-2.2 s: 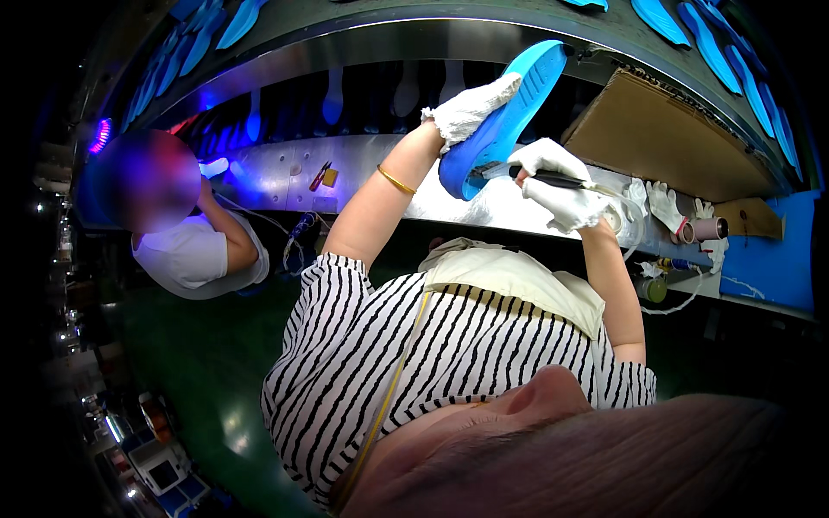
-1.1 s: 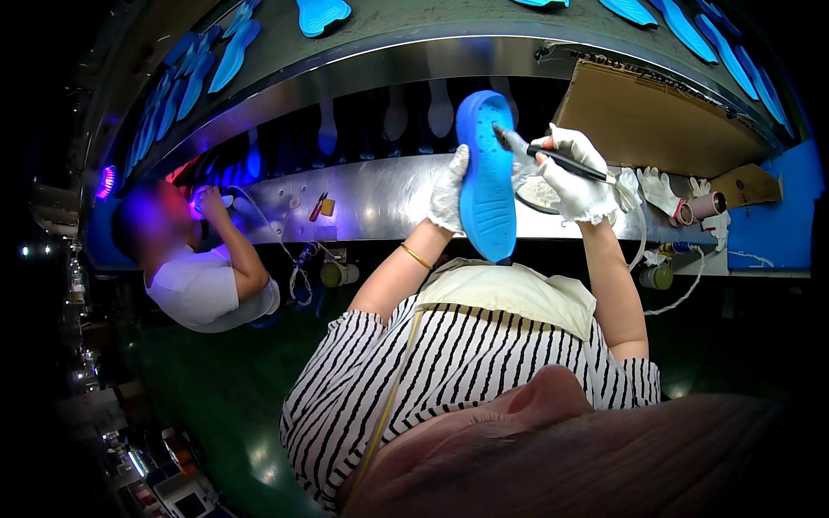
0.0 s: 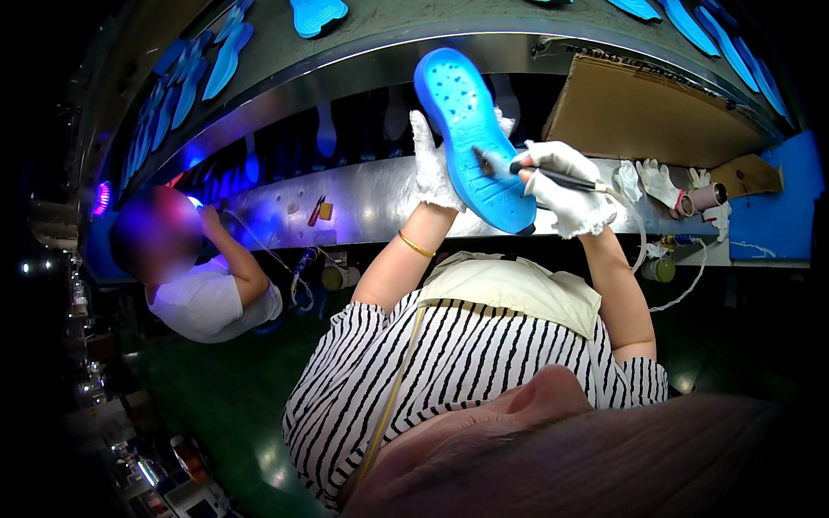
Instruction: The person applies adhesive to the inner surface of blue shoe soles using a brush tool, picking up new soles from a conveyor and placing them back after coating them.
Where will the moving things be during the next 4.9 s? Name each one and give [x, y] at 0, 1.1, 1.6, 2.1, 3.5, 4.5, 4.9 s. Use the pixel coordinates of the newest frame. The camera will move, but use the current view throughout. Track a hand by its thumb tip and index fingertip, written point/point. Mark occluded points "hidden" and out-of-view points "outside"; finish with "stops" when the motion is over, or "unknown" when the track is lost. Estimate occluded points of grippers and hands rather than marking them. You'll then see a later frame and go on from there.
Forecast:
blue shoe sole: [474, 140] [462, 87] [482, 86] [526, 128] [526, 124] outside outside
blue shoe sole: [317, 13] [317, 13] [317, 13] [317, 13] [317, 13] [317, 13] outside
black glue brush with hose: [538, 174] [522, 192] [534, 193] [525, 189] [557, 178] [568, 165] [563, 181]
left hand: [407, 118]/[490, 105] [405, 97]/[483, 74] [422, 77]/[499, 75] [494, 91]/[520, 115] [472, 105]/[534, 116] outside [373, 19]/[368, 6]
right hand: [525, 180]/[525, 166] [519, 194]/[519, 184] [524, 205]/[528, 191] [519, 204]/[517, 193] [545, 179]/[545, 167] [570, 178]/[570, 171] [557, 186]/[559, 174]

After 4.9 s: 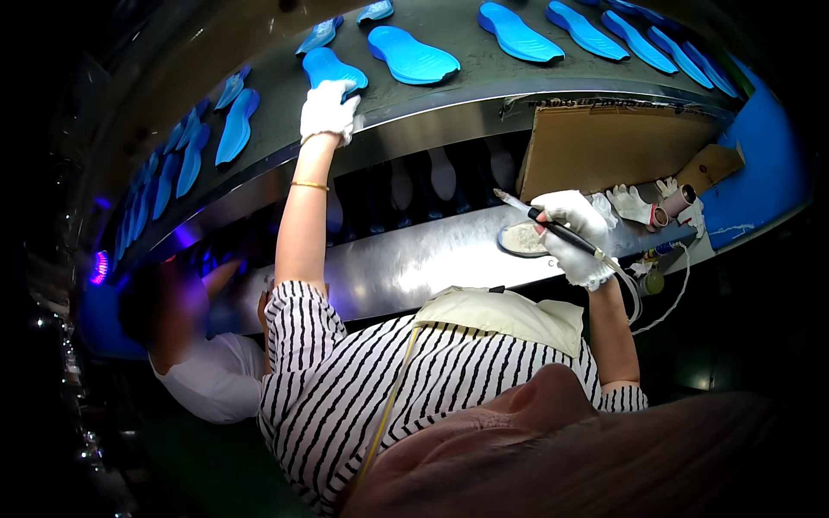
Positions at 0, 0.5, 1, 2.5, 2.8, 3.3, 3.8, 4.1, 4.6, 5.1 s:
blue shoe sole: [333, 70] [371, 198] [473, 255] [441, 244] [406, 223] [402, 206] [467, 201] [473, 209] [470, 215] [454, 244]
black glue brush with hose: [548, 223] [542, 211] [532, 204] [503, 245] [492, 257] [506, 238] [507, 246] [516, 244] [527, 239] [532, 219]
left hand: [364, 97]/[358, 85] [237, 148]/[278, 174] [403, 198]/[460, 188] [418, 214]/[473, 204] [362, 227]/[441, 180] [347, 223]/[431, 157] [450, 174]/[482, 171] [471, 157]/[480, 154] [461, 158]/[472, 159] [412, 204]/[462, 202]
right hand: [543, 228]/[543, 217] [535, 216]/[534, 203] [512, 209]/[515, 196] [502, 244]/[508, 236] [483, 262]/[485, 254] [502, 251]/[504, 237] [506, 260]/[503, 253] [508, 258]/[504, 249] [519, 248]/[519, 240] [524, 224]/[526, 209]

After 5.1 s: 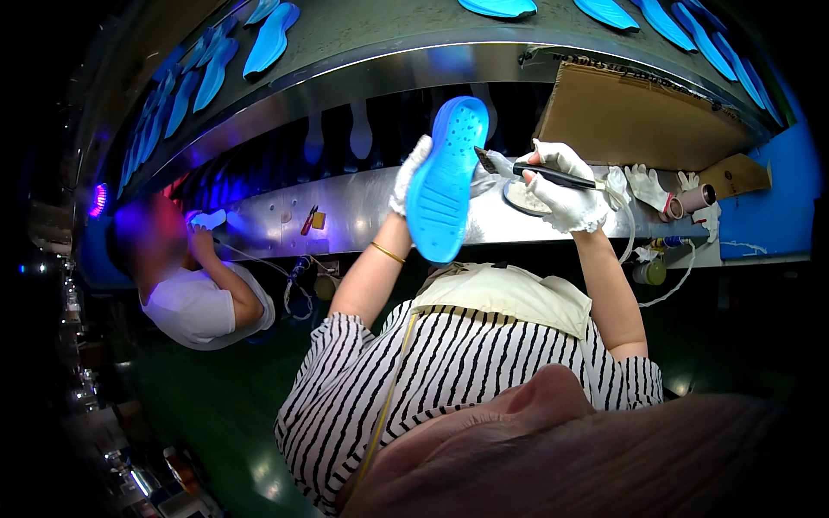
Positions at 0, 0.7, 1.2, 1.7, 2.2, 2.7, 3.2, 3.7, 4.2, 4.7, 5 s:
blue shoe sole: [447, 179] [476, 162] [465, 150] [468, 111] [455, 94] [469, 93] [502, 110] [522, 132] [521, 129] [490, 114] [490, 120]
black glue brush with hose: [538, 171] [510, 203] [525, 177] [520, 192] [515, 188] [513, 209] [514, 189] [525, 178] [554, 174] [537, 164] [503, 194]
left hand: [415, 136]/[467, 142] [428, 126]/[489, 122] [401, 117]/[479, 110] [411, 116]/[488, 101] [397, 107]/[471, 83] [408, 88]/[484, 84] [456, 81]/[510, 100] [493, 94]/[514, 120] [487, 90]/[519, 118] [441, 105]/[507, 106] [445, 110]/[511, 113]
right hand: [528, 174]/[533, 159] [503, 204]/[502, 185] [514, 185]/[512, 174] [508, 197]/[509, 186] [505, 197]/[506, 187] [506, 220]/[505, 207] [511, 199]/[506, 192] [522, 192]/[518, 182] [547, 185]/[546, 173] [519, 175]/[521, 163] [499, 193]/[500, 182]

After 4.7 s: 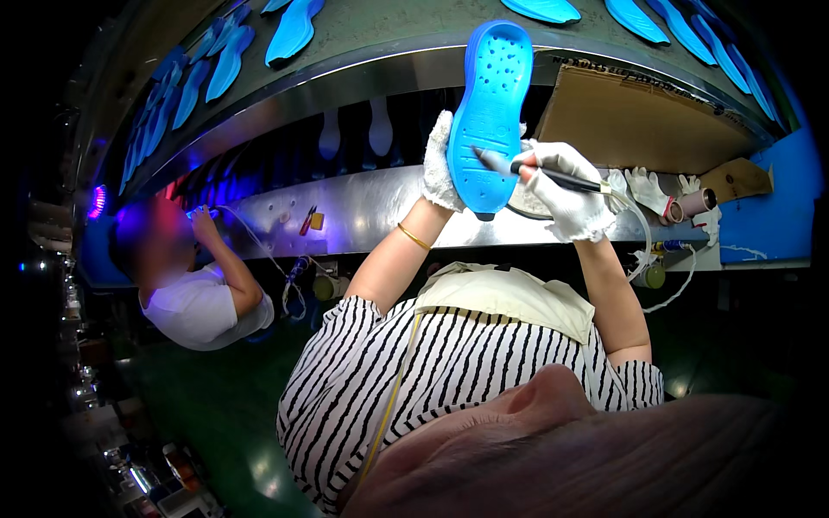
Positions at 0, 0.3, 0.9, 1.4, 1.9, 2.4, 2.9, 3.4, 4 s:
blue shoe sole: [490, 119] [489, 125] [497, 140] [493, 149] [504, 163] [495, 167] [496, 168] [502, 165] [509, 158]
black glue brush with hose: [538, 172] [503, 203] [544, 150] [523, 199] [565, 158] [531, 209] [528, 187] [529, 205] [545, 199]
left hand: [441, 109]/[508, 111] [445, 114]/[511, 118] [448, 127]/[513, 135] [448, 132]/[503, 142] [465, 133]/[518, 150] [459, 134]/[502, 148] [461, 137]/[505, 152] [468, 131]/[509, 146] [479, 122]/[521, 142]
right hand: [519, 183]/[521, 171] [498, 202]/[499, 191] [538, 153]/[538, 140] [518, 199]/[516, 188] [554, 161]/[559, 147] [524, 213]/[526, 202] [521, 194]/[525, 180] [518, 209]/[523, 199] [538, 201]/[545, 190]

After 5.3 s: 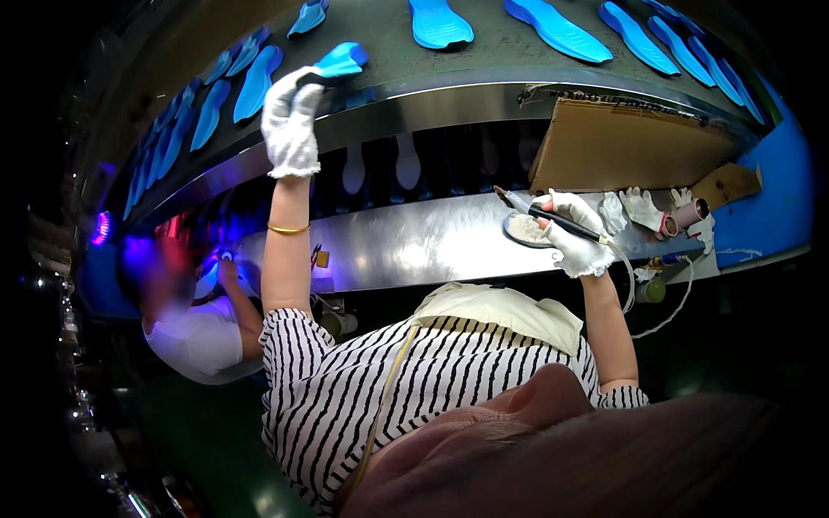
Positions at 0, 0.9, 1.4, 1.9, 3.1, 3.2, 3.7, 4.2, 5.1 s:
blue shoe sole: [337, 62] [496, 229] [481, 232] [464, 243] [416, 169] [425, 168] [493, 179] [475, 185] [472, 233]
black glue brush with hose: [548, 216] [547, 186] [503, 214] [507, 248] [511, 232] [508, 242] [510, 246] [513, 220] [510, 209]
left hand: [315, 89]/[306, 76] [436, 172]/[496, 162] [428, 182]/[481, 178] [404, 192]/[472, 192] [361, 187]/[455, 130] [369, 189]/[462, 132] [477, 153]/[497, 160] [476, 144]/[487, 143] [437, 189]/[486, 185]
right hand: [541, 223]/[545, 209] [534, 189]/[539, 175] [498, 220]/[501, 206] [495, 254]/[495, 243] [504, 244]/[507, 232] [502, 249]/[504, 237] [507, 258]/[504, 250] [507, 236]/[506, 228] [499, 206]/[501, 198]

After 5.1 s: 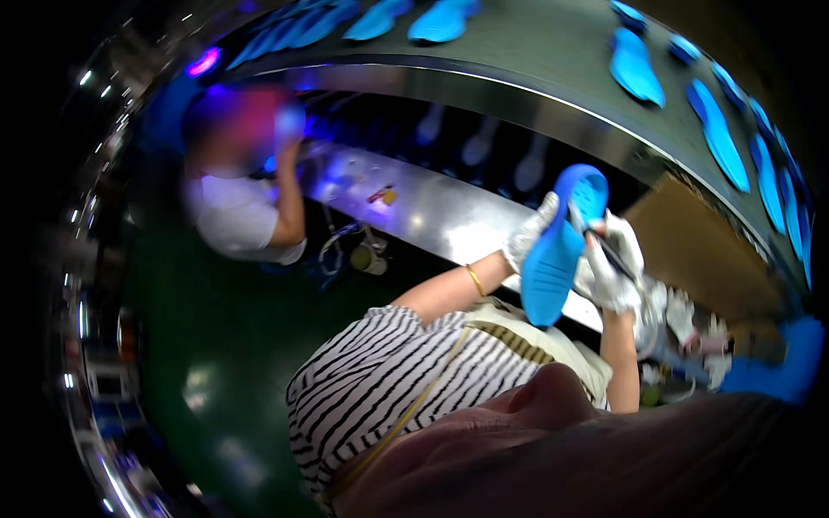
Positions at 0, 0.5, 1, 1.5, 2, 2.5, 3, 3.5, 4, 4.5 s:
blue shoe sole: [561, 245] [558, 222] [555, 200] [595, 186] [593, 173] [605, 171] [606, 167] [614, 182] [618, 233] [623, 221]
black glue brush with hose: [600, 243] [594, 247] [570, 271] [586, 272] [600, 267] [591, 274] [585, 274] [591, 269] [608, 276] [632, 275]
left hand: [547, 194]/[586, 214] [528, 171]/[579, 194] [523, 149]/[575, 174] [554, 160]/[611, 189] [546, 157]/[607, 171] [564, 142]/[618, 172] [561, 140]/[621, 169] [582, 146]/[623, 181] [616, 193]/[617, 215] [608, 180]/[623, 211]
right hand: [592, 236]/[598, 230] [586, 246]/[590, 238] [559, 273]/[563, 262] [577, 272]/[583, 266] [589, 269]/[596, 262] [583, 283]/[585, 273] [579, 279]/[583, 272] [583, 278]/[586, 272] [600, 284]/[600, 271] [623, 283]/[626, 272]

